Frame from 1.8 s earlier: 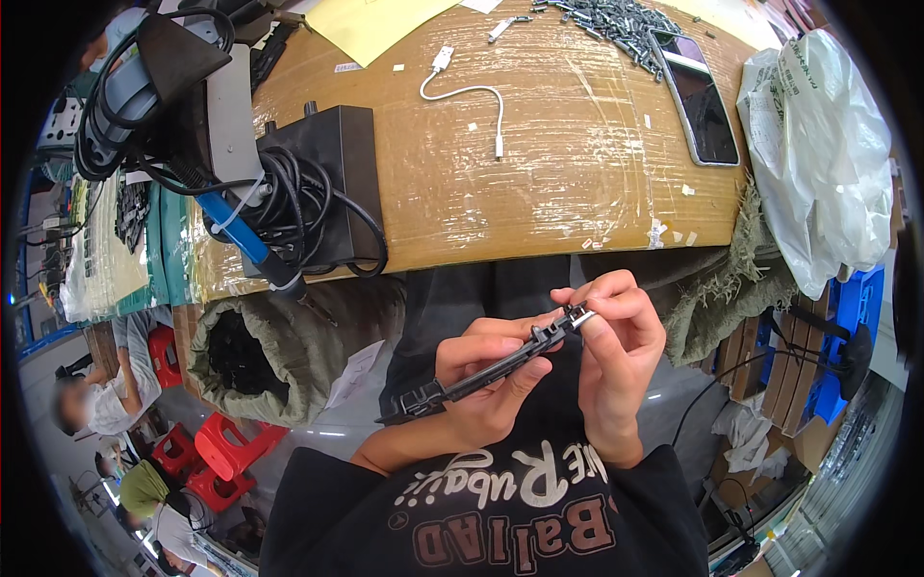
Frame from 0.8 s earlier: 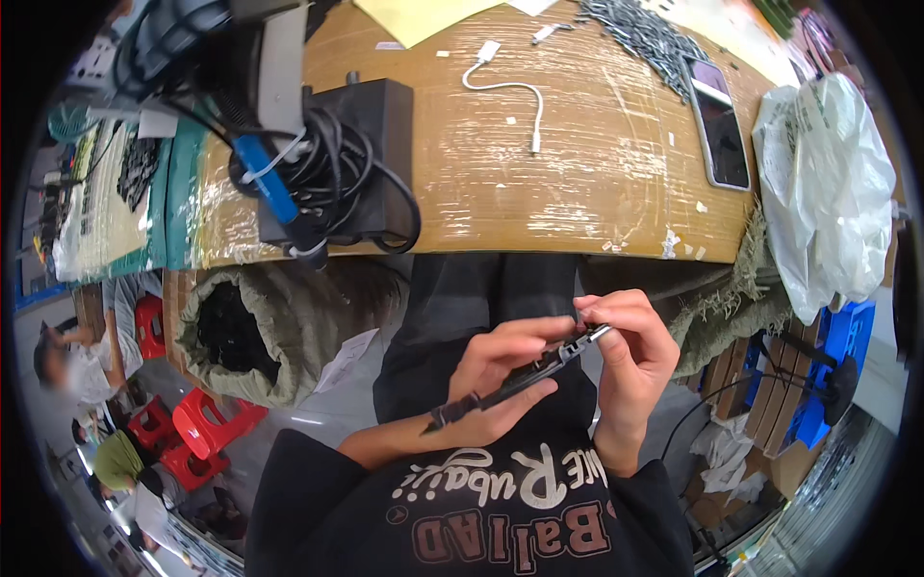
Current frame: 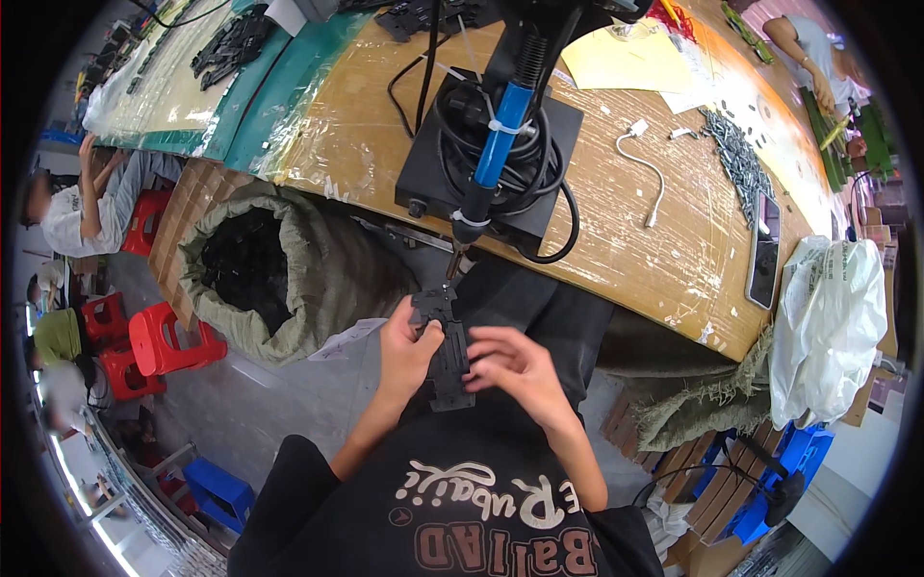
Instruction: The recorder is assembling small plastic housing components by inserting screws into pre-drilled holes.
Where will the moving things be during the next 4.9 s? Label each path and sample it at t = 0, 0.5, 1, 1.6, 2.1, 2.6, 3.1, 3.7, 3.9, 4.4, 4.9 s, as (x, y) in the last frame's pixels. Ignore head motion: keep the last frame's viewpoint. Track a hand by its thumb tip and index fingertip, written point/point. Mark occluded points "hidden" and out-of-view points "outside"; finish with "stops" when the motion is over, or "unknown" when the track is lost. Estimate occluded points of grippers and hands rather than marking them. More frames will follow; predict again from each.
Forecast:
black plastic housing: (448, 348) (447, 349) (448, 348) (452, 337) (454, 336) (453, 335) (455, 341) (457, 346) (472, 351) (696, 409) hidden
left hand: (445, 325)/(446, 303) (441, 323)/(443, 299) (444, 323)/(443, 299) (449, 314)/(441, 291) (452, 318)/(443, 292) (452, 317)/(441, 287) (453, 325)/(443, 295) (463, 326)/(456, 281) (480, 331)/(471, 285) (259, 264)/(265, 259) (261, 237)/(253, 230)
right hand: (482, 365)/(478, 331) (465, 380)/(460, 349) (465, 380)/(460, 346) (468, 369)/(467, 334) (471, 366)/(470, 332) (472, 361)/(469, 330) (473, 369)/(470, 336) (479, 372)/(476, 342) (494, 374)/(491, 347) (679, 415)/(691, 416) (696, 397)/(707, 395)

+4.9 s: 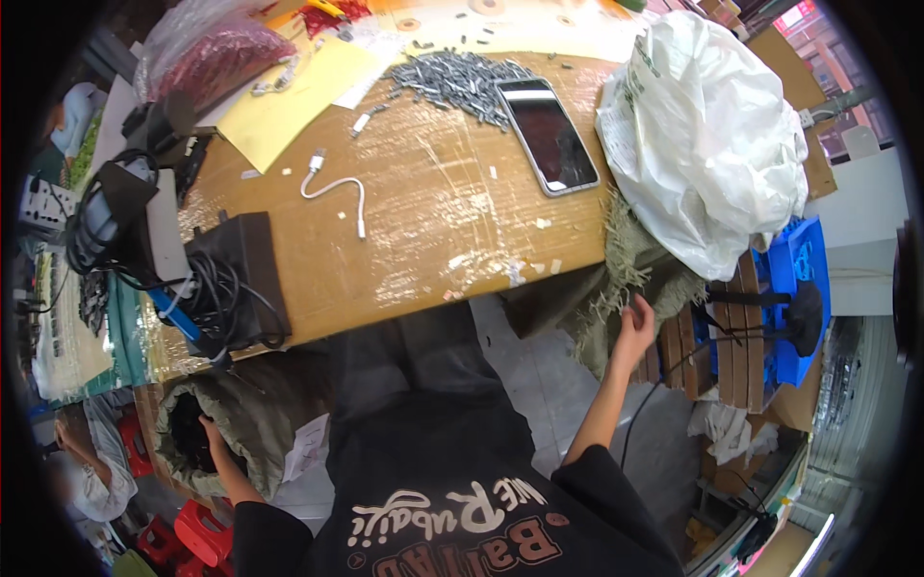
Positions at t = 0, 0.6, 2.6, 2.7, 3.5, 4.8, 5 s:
black plastic housing: hidden (220, 424) (398, 405) (400, 405) (392, 410) (346, 462) (341, 441)
small metal screw: hidden hidden (433, 362) (431, 367) (400, 390) hidden hidden
left hand: (213, 412)/(206, 410) (225, 416)/(216, 422) (417, 411)/(407, 372) (422, 413)/(414, 371) (418, 414)/(411, 378) (355, 430)/(385, 417) (328, 410)/(329, 402)
right hand: (623, 306)/(634, 295) (469, 167)/(462, 147) (440, 360)/(438, 340) (440, 364)/(439, 345) (412, 388)/(412, 382) (381, 420)/(374, 418) (347, 410)/(336, 391)

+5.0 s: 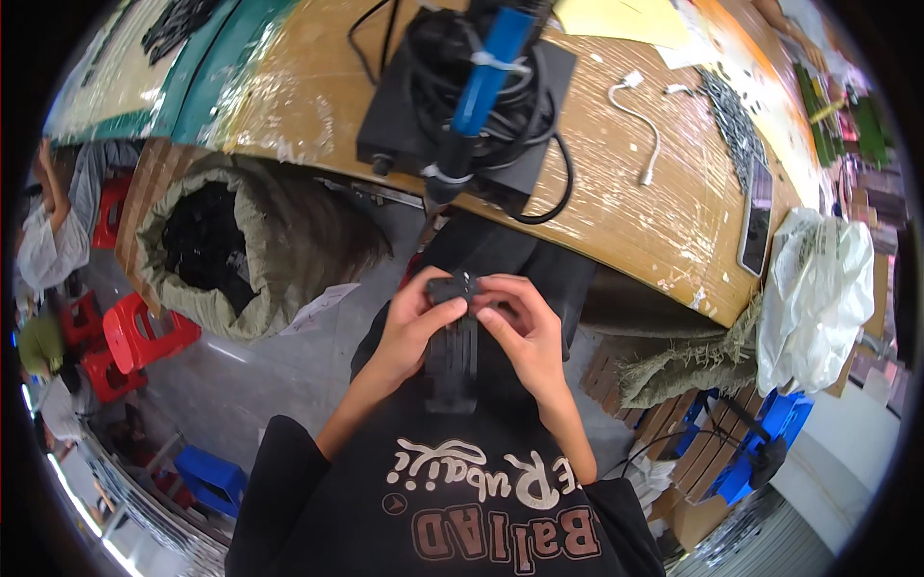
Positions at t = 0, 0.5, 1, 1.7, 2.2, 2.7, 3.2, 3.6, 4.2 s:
black plastic housing: (452, 346) (436, 324) (437, 323) (436, 325) (429, 314) (430, 314) (426, 307) (449, 311) (450, 330)
left hand: (458, 304)/(455, 293) (435, 278)/(426, 273) (437, 275)/(429, 270) (449, 294)/(428, 269) (442, 294)/(426, 260) (441, 289)/(424, 258) (437, 282)/(421, 250) (460, 290)/(456, 255) (457, 299)/(454, 276)
right hand: (486, 317)/(487, 290) (469, 346)/(465, 298) (464, 358)/(466, 296) (464, 357)/(466, 298) (455, 355)/(458, 292) (457, 357)/(459, 291) (453, 347)/(454, 290) (476, 344)/(472, 300) (475, 358)/(465, 324)

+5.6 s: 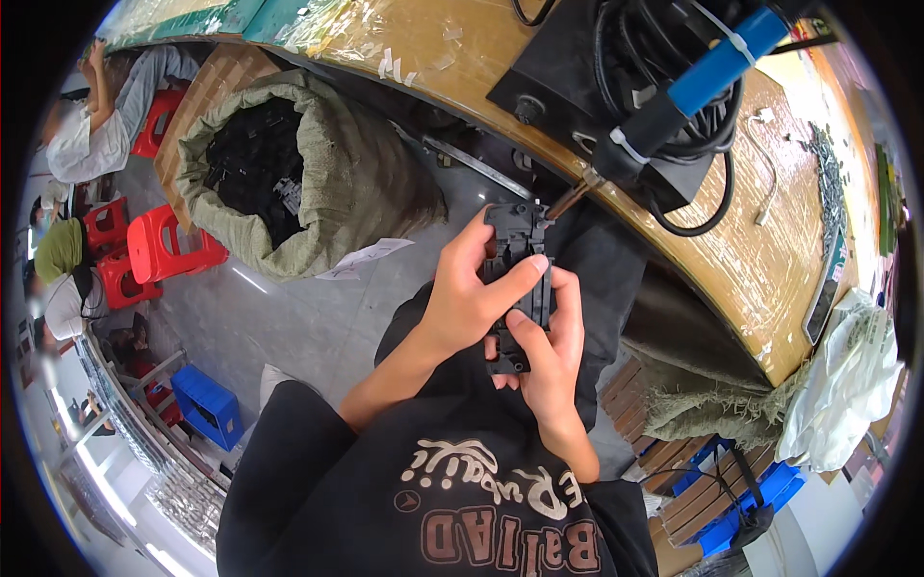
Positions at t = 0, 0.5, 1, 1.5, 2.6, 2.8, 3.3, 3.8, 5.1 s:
black plastic housing: (517, 288) (512, 297) (510, 295) (516, 292) (537, 330) (561, 340) (713, 417) hidden hidden
left hand: (533, 261)/(528, 233) (531, 272)/(527, 237) (527, 273)/(525, 237) (533, 272)/(526, 242) (553, 314)/(553, 254) (577, 320)/(574, 271) (255, 168)/(247, 161) (253, 164)/(250, 159) (290, 203)/(284, 180)
right hand: (518, 313)/(528, 275) (509, 323)/(524, 283) (507, 320)/(523, 280) (511, 320)/(525, 283) (535, 353)/(544, 317) (562, 357)/(566, 328) (698, 409)/(705, 421) (713, 397)/(727, 392) (807, 204)/(811, 200)

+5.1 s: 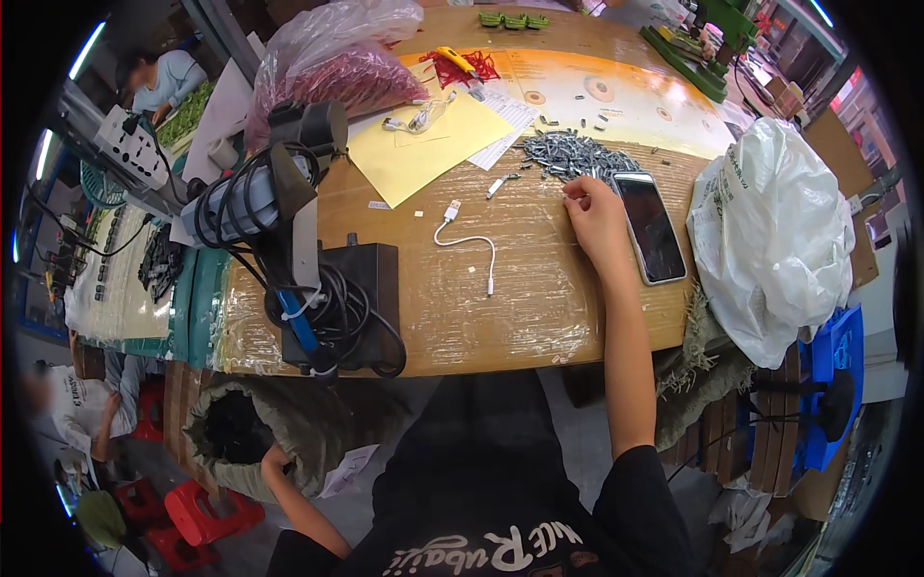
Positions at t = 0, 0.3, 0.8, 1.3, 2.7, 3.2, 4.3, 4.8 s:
black plastic housing: hidden hidden hidden hidden (526, 329) (535, 338) (543, 348) (542, 349)
small metal screw: hidden hidden hidden (567, 202) (560, 288) (565, 291) (570, 303) (569, 307)
left hand: (282, 454)/(270, 439) (284, 454)/(270, 441) (289, 457)/(282, 447) (246, 459)/(236, 455) (530, 362)/(524, 334) (535, 365)/(526, 338) (540, 372)/(536, 342) (541, 373)/(538, 343)
right hand: (569, 200)/(569, 194) (570, 205)/(567, 198) (566, 203)/(566, 196) (572, 204)/(571, 197) (568, 289)/(568, 249) (568, 295)/(572, 252) (576, 308)/(580, 280) (573, 306)/(583, 282)

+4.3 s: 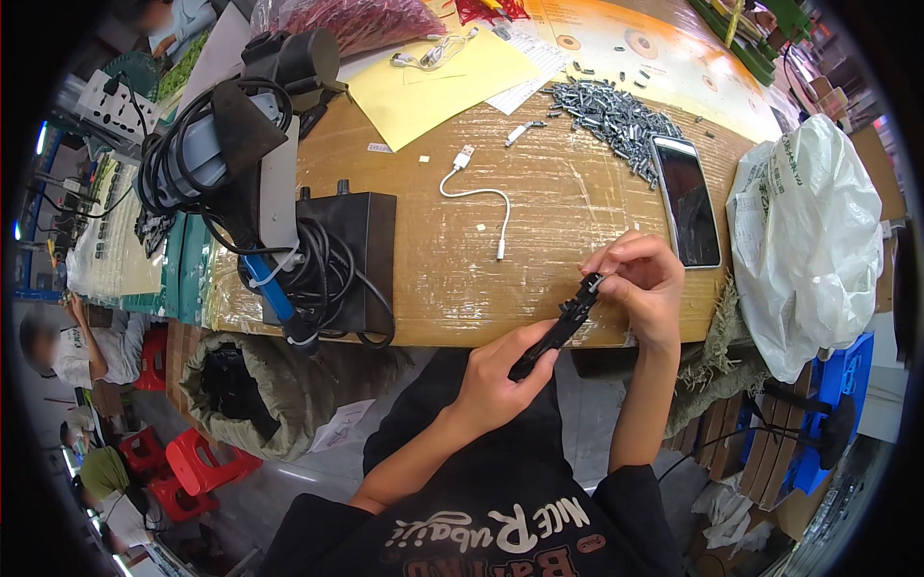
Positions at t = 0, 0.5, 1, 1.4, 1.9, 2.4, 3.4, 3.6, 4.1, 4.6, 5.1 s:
black plastic housing: (557, 329) (556, 330) (547, 348) (521, 407) (395, 439) (376, 426) (373, 417) (373, 416) (372, 417) (375, 419) (377, 423)
small metal screw: (595, 281) (593, 286) (583, 304) (570, 365) hidden hidden hidden hidden hidden hidden hidden
left hand: (550, 354)/(550, 320) (551, 355)/(552, 322) (539, 372)/(544, 340) (490, 396)/(532, 375) (406, 424)/(405, 402) (377, 407)/(364, 387) (374, 401)/(360, 378) (375, 401)/(360, 378) (375, 402)/(359, 380) stops
right hand: (600, 288)/(610, 256) (599, 286)/(613, 259) (591, 301)/(599, 282) (570, 361)/(562, 356) (417, 407)/(410, 389) (400, 439)/(397, 412) (397, 447)/(392, 405) (397, 446)/(391, 403) (397, 448)/(390, 405) (401, 449)/(395, 407) (401, 454)/(395, 411)

